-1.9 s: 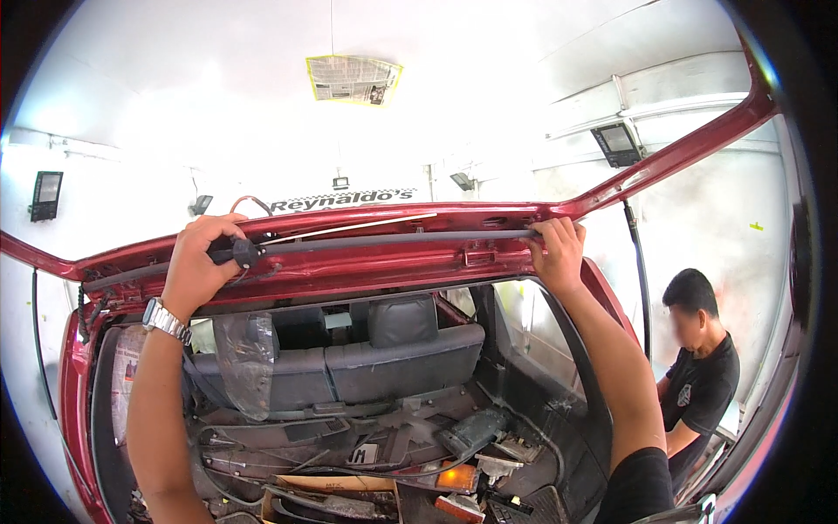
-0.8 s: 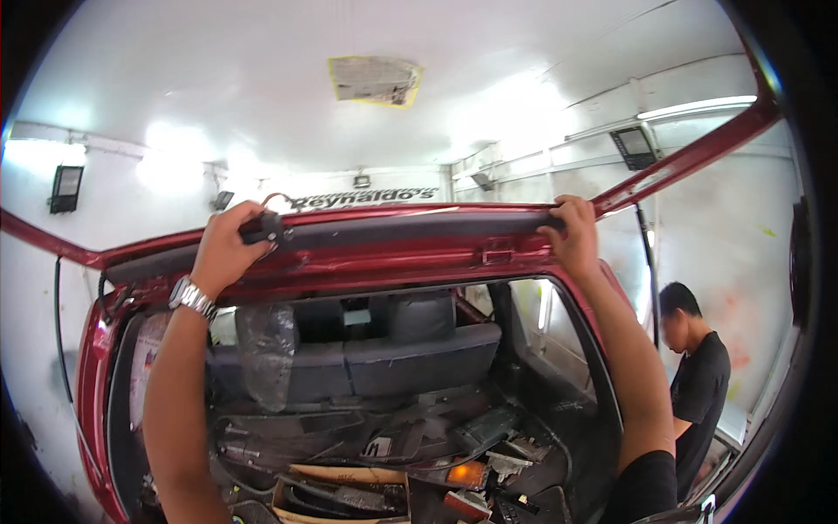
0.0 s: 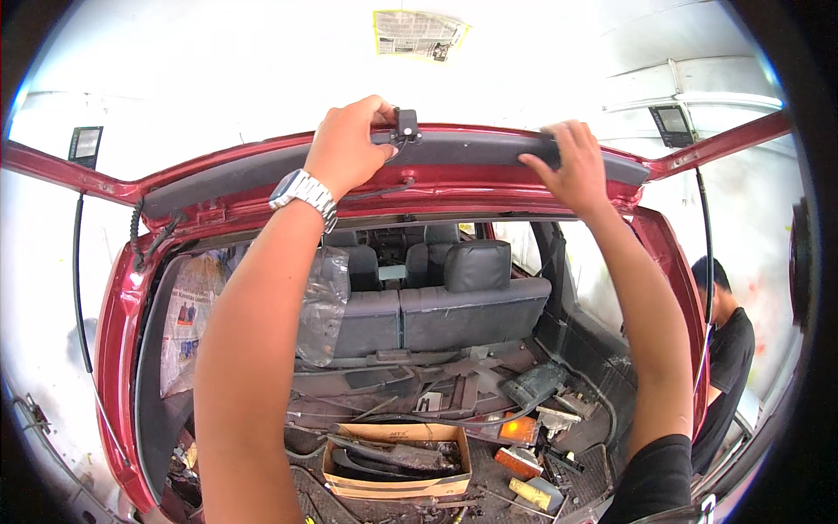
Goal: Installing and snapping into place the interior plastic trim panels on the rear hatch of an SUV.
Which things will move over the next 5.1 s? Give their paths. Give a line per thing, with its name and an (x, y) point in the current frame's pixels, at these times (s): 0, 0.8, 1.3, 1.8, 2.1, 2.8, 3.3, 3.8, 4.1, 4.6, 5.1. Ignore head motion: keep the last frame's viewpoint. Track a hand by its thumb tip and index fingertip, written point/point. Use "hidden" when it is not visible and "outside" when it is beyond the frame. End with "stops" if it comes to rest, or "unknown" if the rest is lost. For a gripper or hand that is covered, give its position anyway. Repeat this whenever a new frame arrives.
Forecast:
long gray plastic trim panel: (412, 151) (417, 148) (414, 145) (437, 141) (409, 140) (351, 145) (405, 139) (433, 143) (350, 152) stops
left hand: (392, 147)/(391, 123) (377, 148)/(376, 122) (390, 146)/(388, 119) (421, 144)/(415, 128) (295, 168)/(285, 135) (175, 198)/(165, 165) (157, 200)/(162, 184) (163, 200)/(168, 181) (164, 199)/(165, 186) (149, 213)/(156, 179) (174, 201)/(163, 178)
right hand: (528, 158)/(544, 131) (543, 159)/(552, 141) (523, 158)/(531, 126) (463, 156)/(479, 121) (471, 156)/(489, 120) (488, 155)/(500, 115) (495, 154)/(512, 117) (519, 158)/(530, 118) (518, 164)/(531, 124) (503, 169)/(513, 133) (496, 168)/(506, 130)

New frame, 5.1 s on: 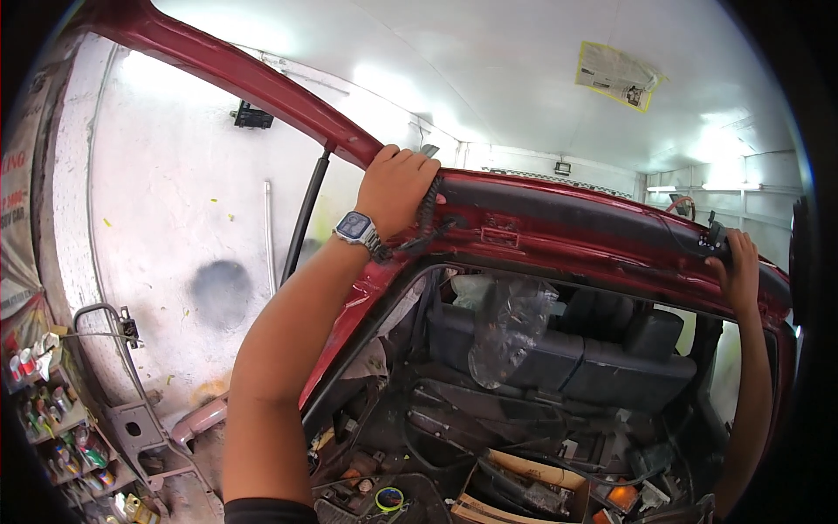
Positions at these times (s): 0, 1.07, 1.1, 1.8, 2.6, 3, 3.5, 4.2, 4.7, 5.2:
long gray plastic trim panel: (642, 224) (678, 240) (677, 239) (674, 233) (674, 233) (673, 236) (679, 238) stops
left hand: (444, 200)/(433, 169) (439, 202)/(420, 167) (437, 203)/(418, 167) (611, 228)/(637, 216) (667, 210)/(666, 205) (666, 218)/(668, 214) (664, 240)/(673, 221) (659, 248)/(677, 221) (673, 249)/(687, 225) (678, 236)/(681, 217)
right hand: (714, 262)/(729, 230) (719, 249)/(728, 238) (719, 247)/(728, 236) (710, 234)/(721, 232) (696, 251)/(715, 224) stops

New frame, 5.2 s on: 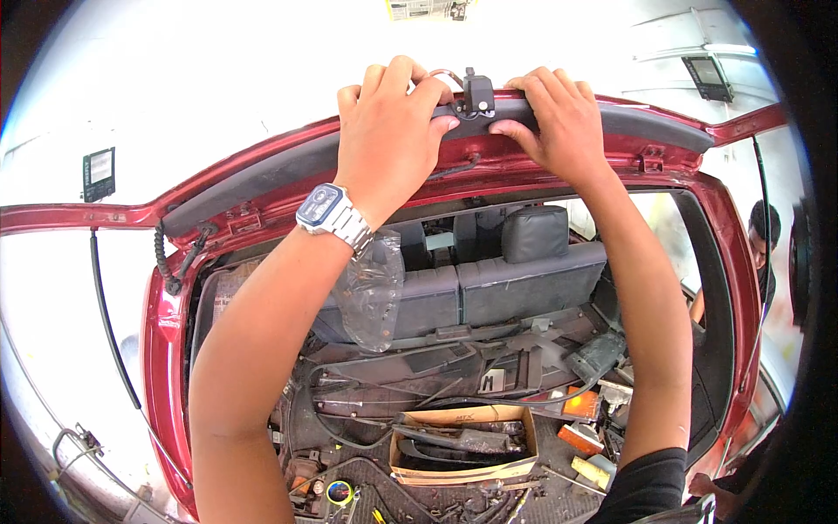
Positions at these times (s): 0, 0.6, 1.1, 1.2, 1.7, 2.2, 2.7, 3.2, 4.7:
long gray plastic trim panel: (466, 127) (474, 125) (454, 115) (473, 127) (459, 118) (461, 116) (445, 118) (451, 117) (464, 118)
left hand: (447, 122)/(440, 97) (461, 119)/(439, 105) (462, 123)/(446, 99) (457, 129)/(444, 102) (433, 134)/(396, 99) (445, 129)/(395, 99) (436, 143)/(404, 100) (440, 141)/(404, 103) (420, 140)/(381, 104)

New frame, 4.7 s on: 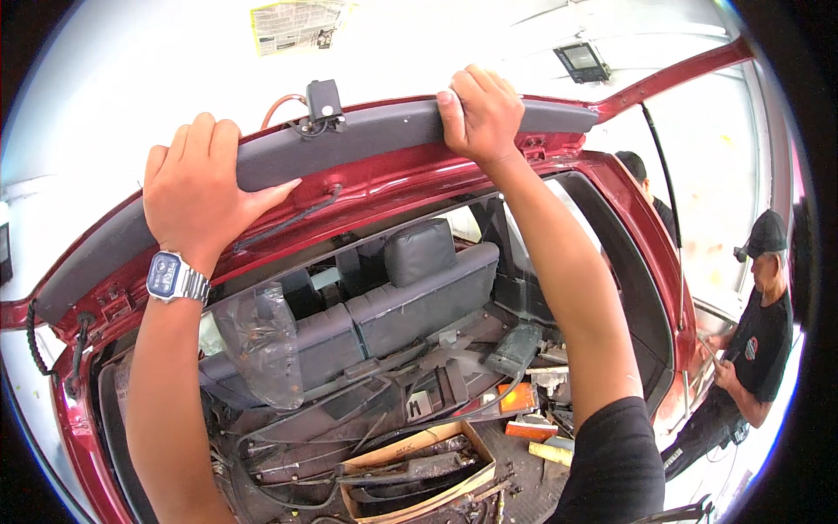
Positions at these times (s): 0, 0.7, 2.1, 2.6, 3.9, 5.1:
left hand: (276, 181)/(229, 146) (284, 179)/(233, 145) (261, 179)/(212, 150) (253, 177)/(202, 153) (255, 173)/(202, 146) (218, 185)/(175, 155)
right hand: (436, 90)/(455, 96) (496, 131)/(509, 91) (489, 115)/(494, 102) (486, 115)/(498, 91) (475, 126)/(498, 78) (560, 77)/(559, 65)

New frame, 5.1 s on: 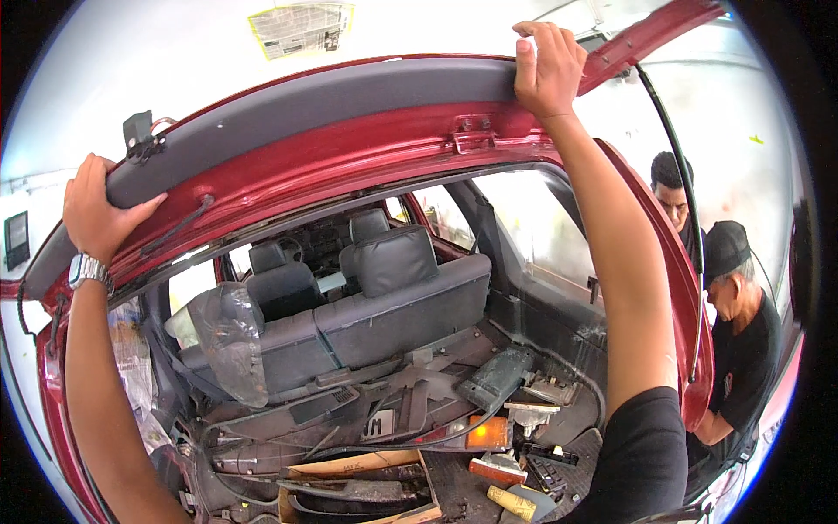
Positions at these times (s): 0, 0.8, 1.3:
long gray plastic trim panel: (203, 144) (206, 150) (185, 160)
left hand: (151, 194)/(113, 173) (184, 185)/(137, 160) (158, 207)/(128, 171)
right hand: (518, 40)/(519, 27) (260, 71)/(263, 44) (242, 101)/(243, 76)

